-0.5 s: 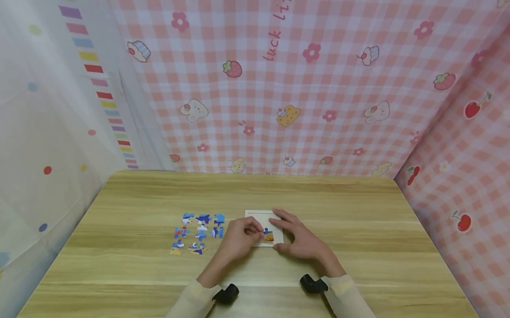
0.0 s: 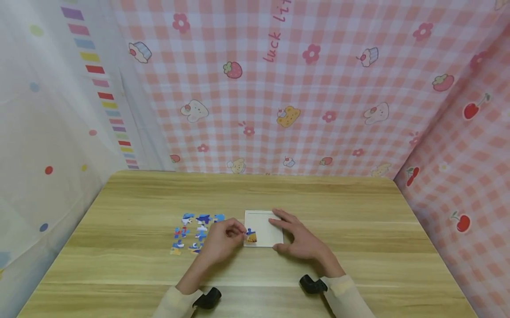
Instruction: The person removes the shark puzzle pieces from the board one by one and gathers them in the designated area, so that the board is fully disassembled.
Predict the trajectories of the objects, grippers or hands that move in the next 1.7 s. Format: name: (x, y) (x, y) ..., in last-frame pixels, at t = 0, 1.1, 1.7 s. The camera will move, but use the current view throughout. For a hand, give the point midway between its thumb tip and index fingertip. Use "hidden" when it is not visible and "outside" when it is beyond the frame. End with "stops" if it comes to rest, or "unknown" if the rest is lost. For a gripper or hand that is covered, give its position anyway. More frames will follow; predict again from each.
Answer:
blue and orange puzzle piece: (251, 236) (218, 246) (216, 249)
left hand: (245, 232) (215, 238) (213, 242)

